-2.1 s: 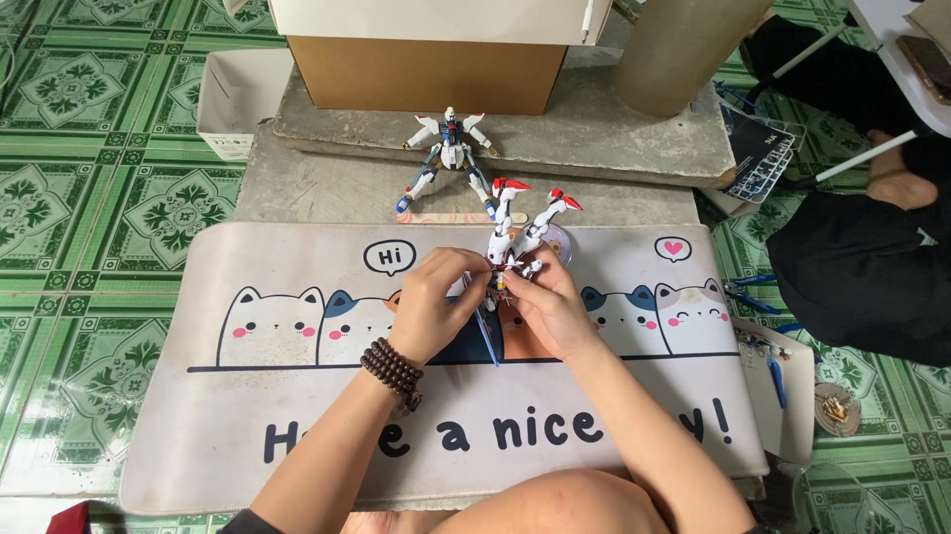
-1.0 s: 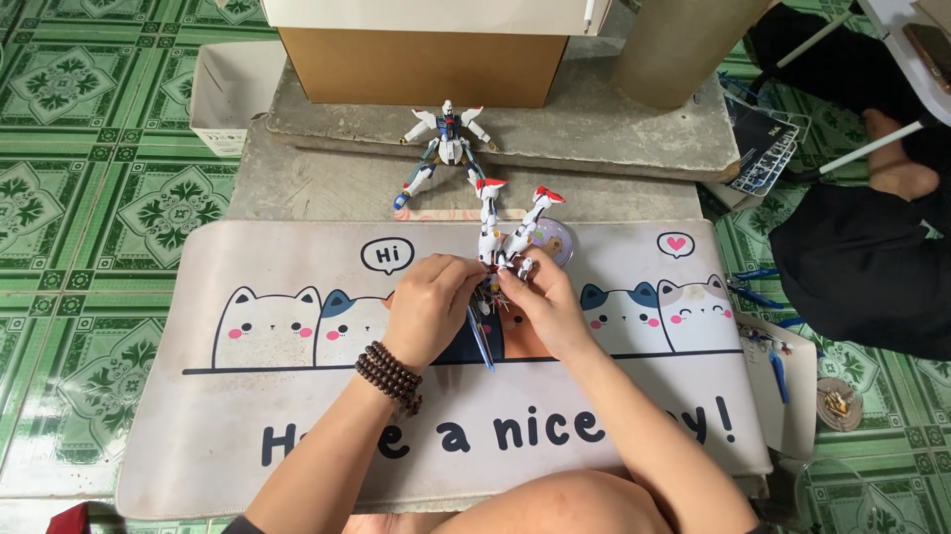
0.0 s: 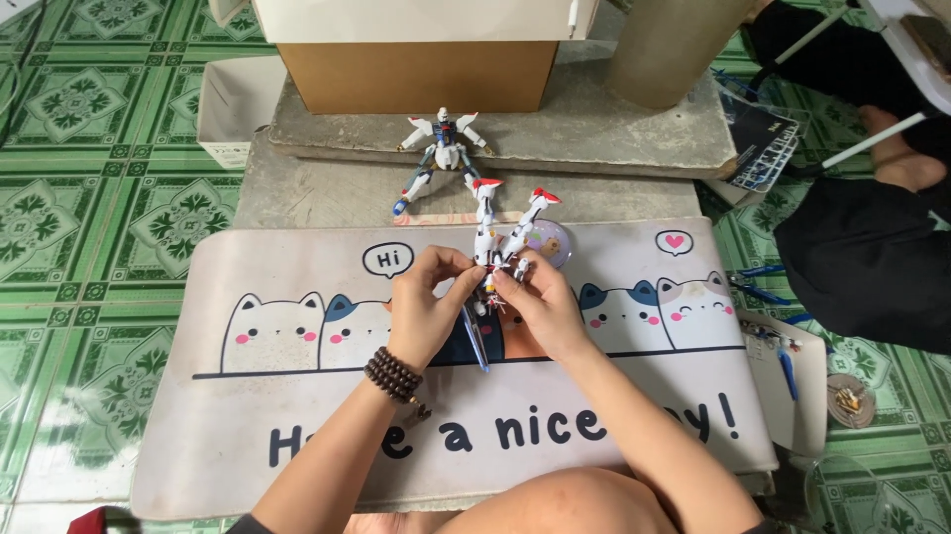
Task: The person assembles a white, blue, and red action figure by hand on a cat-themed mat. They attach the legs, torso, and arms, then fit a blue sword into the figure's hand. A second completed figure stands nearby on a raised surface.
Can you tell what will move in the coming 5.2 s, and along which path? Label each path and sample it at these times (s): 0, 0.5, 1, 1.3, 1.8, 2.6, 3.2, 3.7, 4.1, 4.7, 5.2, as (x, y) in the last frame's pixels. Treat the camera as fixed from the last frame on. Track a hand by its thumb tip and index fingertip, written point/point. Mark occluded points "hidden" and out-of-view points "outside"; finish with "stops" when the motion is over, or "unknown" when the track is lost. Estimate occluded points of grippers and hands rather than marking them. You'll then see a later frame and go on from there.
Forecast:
white, blue and red robot figure with blue shield: (495, 261) (494, 263) (506, 280) (526, 310) (499, 224) (502, 237) (502, 241) stops
left hand: (481, 272)/(468, 266) (482, 276)/(468, 244) (459, 259)/(463, 218) (457, 253)/(473, 254) (439, 247)/(456, 244) (479, 273)/(483, 237) (487, 277)/(492, 245) (495, 284)/(498, 252) (492, 282)/(488, 247) stops
right hand: (495, 278)/(494, 266) (494, 276)/(493, 264) (516, 261)/(517, 246) (535, 275)/(510, 276) (556, 245)/(519, 218) (505, 274)/(515, 226) (518, 258)/(516, 234) (517, 262)/(511, 238) (519, 261)/(510, 237) (511, 265)/(507, 242) (510, 265)/(506, 247)

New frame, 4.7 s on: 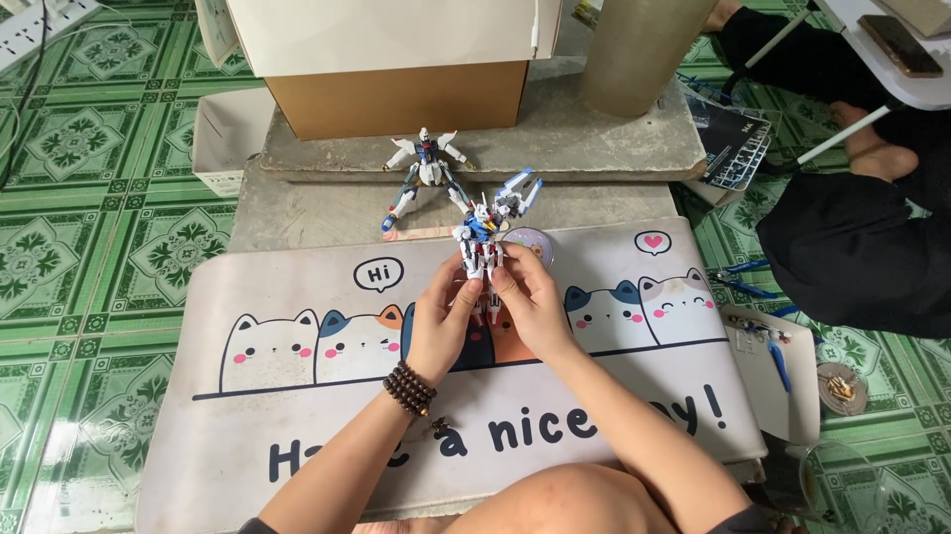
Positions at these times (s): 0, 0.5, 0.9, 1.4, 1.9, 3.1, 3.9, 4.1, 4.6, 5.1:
white, blue and red robot figure with blue shield: (484, 246) (484, 252) (473, 262) (476, 263) (476, 267) (500, 289) stops
left hand: (477, 279)/(472, 250) (478, 280)/(472, 252) (469, 279)/(471, 271) (473, 276)/(469, 273) (478, 279)/(471, 275) (491, 291)/(501, 300) (491, 297)/(495, 292) (490, 302)/(492, 296) (488, 305)/(488, 302) (488, 298)/(499, 301)
right hand: (493, 269)/(489, 248) (493, 269)/(489, 253) (483, 280)/(476, 261) (490, 275)/(478, 263) (490, 275)/(479, 263) (504, 272)/(509, 225) (500, 273)/(510, 226) (497, 278)/(512, 231) stops

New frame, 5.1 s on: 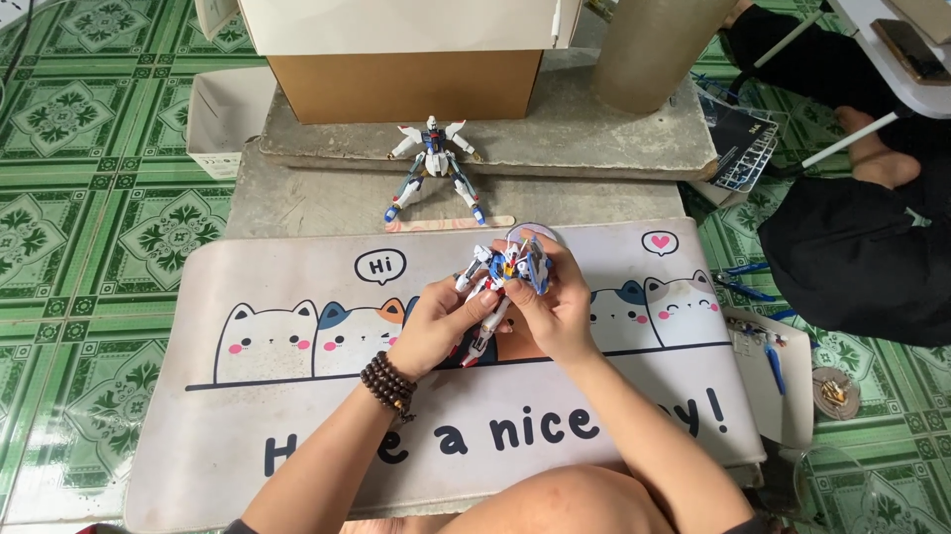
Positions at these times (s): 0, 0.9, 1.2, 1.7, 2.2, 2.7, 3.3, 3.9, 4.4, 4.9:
white, blue and red robot figure with blue shield: (499, 288) (500, 286) (497, 285) (498, 285) (485, 277) (488, 272) (493, 283) (484, 287) (484, 283) (435, 250)
left hand: (493, 293)/(504, 296) (496, 301)/(501, 300) (496, 302)/(500, 291) (503, 301)/(502, 289) (486, 280)/(454, 221) (495, 281)/(470, 232) (489, 282)/(477, 245) (475, 273)/(474, 252) (478, 266)/(472, 251) (416, 252)/(409, 242)
right hand: (503, 280)/(520, 232) (506, 283)/(525, 239) (508, 277)/(522, 234) (498, 281)/(518, 236) (504, 282)/(523, 219) (506, 259)/(513, 227) (501, 279)/(518, 236) (506, 282)/(500, 259) (505, 273)/(504, 238) (515, 319)/(507, 311)

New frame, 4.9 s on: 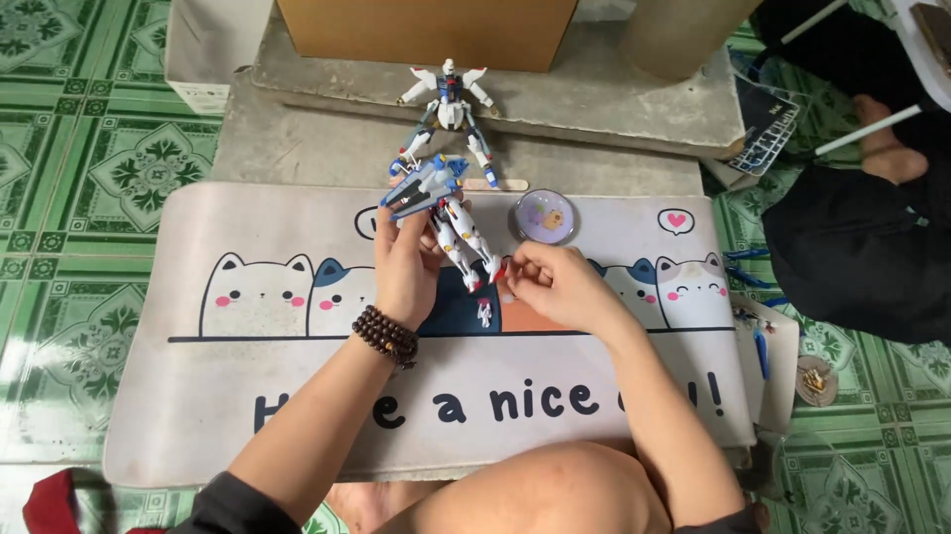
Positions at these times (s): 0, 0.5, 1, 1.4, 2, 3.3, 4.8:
white, blue and red robot figure with blue shield: (441, 208) (432, 207) (431, 204) (433, 202) (497, 239) (497, 249) (511, 246)
small white model part: (484, 311) (484, 313) (489, 305) (508, 260) hidden hidden hidden
left hand: (421, 209)/(413, 197) (406, 203)/(404, 199) (405, 206)/(403, 200) (409, 196)/(399, 199) (473, 232)/(470, 216) (482, 247)/(474, 230) (483, 221)/(489, 218)
right hand: (519, 289)/(511, 279) (492, 323)/(478, 310) (489, 318)/(484, 306) (505, 269)/(505, 253) (519, 243)/(514, 241) (519, 244)/(504, 237) (538, 246)/(516, 238)

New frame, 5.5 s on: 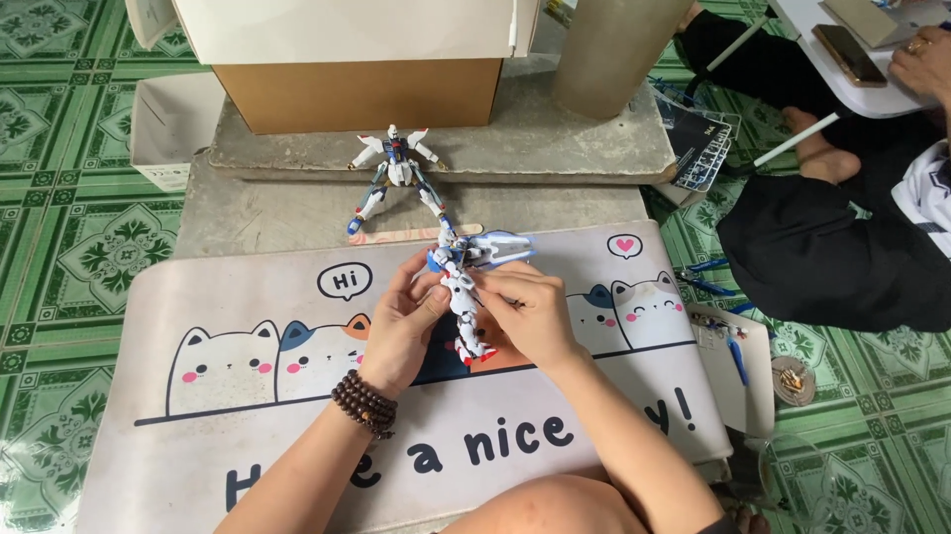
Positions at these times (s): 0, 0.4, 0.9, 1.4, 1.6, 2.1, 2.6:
left hand: (448, 288)/(433, 249) (440, 288)/(429, 245) (433, 282)/(431, 252) (425, 280)/(418, 254) (429, 282)/(424, 255) (434, 284)/(429, 251) (434, 288)/(430, 255)

